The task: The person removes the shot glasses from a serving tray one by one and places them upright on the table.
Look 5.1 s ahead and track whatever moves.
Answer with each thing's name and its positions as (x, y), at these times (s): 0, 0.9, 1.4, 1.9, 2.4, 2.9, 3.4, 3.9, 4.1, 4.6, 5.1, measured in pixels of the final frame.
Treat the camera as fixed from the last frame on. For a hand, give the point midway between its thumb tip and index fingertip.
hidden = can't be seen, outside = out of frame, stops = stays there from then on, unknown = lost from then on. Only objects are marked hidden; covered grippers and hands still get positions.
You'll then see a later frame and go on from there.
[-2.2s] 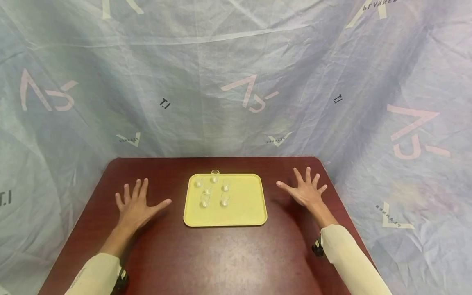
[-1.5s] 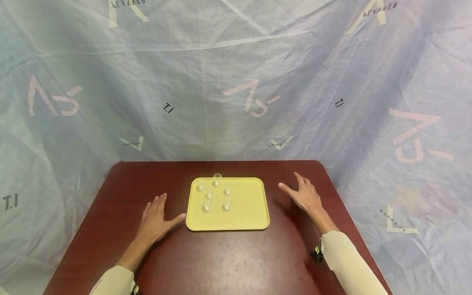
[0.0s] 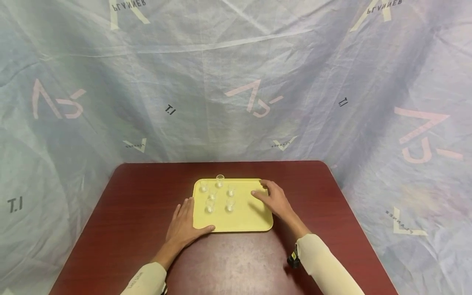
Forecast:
clear shot glass: (230, 191) (230, 191) (231, 191) (232, 191) (232, 191) (238, 189) (249, 185) (263, 178) (268, 177) (280, 178) (287, 181)
right hand: (256, 186) (237, 186) (234, 188) (232, 189) (233, 189) (239, 187) (250, 183) (263, 177) (269, 175) (283, 177) (290, 179)

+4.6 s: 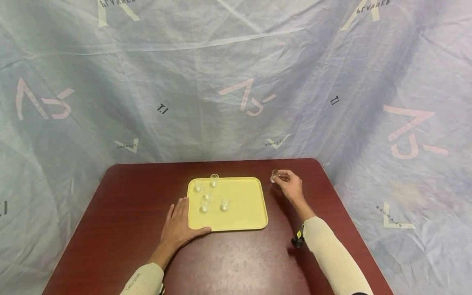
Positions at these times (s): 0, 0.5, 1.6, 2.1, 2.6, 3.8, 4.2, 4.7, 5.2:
right hand: (277, 175) (284, 177) (283, 180) (284, 183) (279, 188) (259, 191) (253, 193) (245, 196) (236, 198)

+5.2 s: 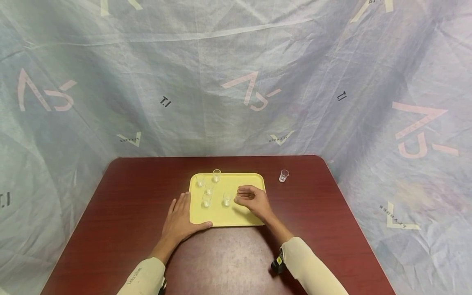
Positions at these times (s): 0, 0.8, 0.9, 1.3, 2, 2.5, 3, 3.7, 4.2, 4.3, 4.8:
clear shot glass: (226, 200) (226, 200) (226, 200) (225, 199) (227, 201) (234, 201) (242, 198) (254, 193) (266, 190) (268, 189) (278, 188)
right hand: (237, 194) (229, 197) (229, 197) (226, 197) (227, 200) (235, 199) (242, 196) (255, 191) (267, 188) (269, 188) (280, 186)

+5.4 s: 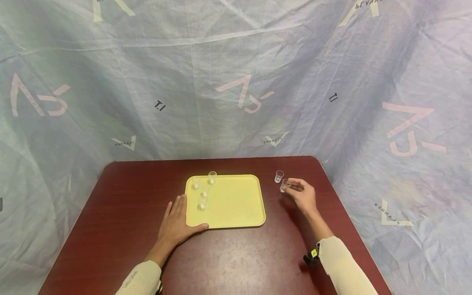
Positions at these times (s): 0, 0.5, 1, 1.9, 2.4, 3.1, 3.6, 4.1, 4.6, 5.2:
clear shot glass: (285, 186) (290, 183) (290, 181) stops
right hand: (287, 184) (292, 181) (293, 179) (293, 177) (295, 181) (288, 188) (277, 188) (264, 189) (252, 189) (238, 192)

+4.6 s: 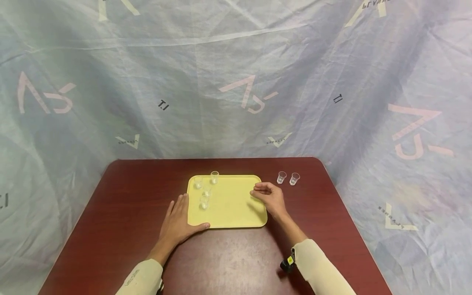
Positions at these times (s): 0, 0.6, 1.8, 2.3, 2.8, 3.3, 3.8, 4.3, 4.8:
right hand: (254, 189) (240, 192) (216, 198) (212, 201) (208, 202) (206, 203) (204, 203) (206, 204) (212, 204)

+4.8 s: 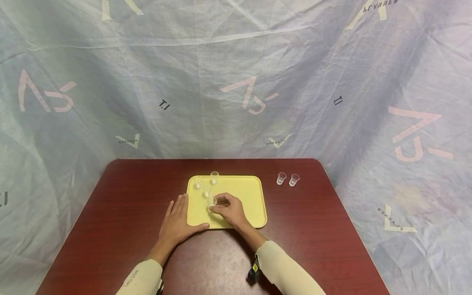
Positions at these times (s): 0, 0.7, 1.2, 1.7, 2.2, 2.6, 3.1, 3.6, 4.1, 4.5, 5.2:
clear shot glass: (212, 206) (221, 207) (228, 204) (239, 198) (251, 195) (260, 194) (269, 191) (280, 192) (290, 190) (297, 190) (307, 188)
right hand: (212, 204) (221, 205) (228, 202) (239, 197) (252, 193) (261, 191) (271, 190) (283, 190) (293, 188) (300, 188) (310, 187)

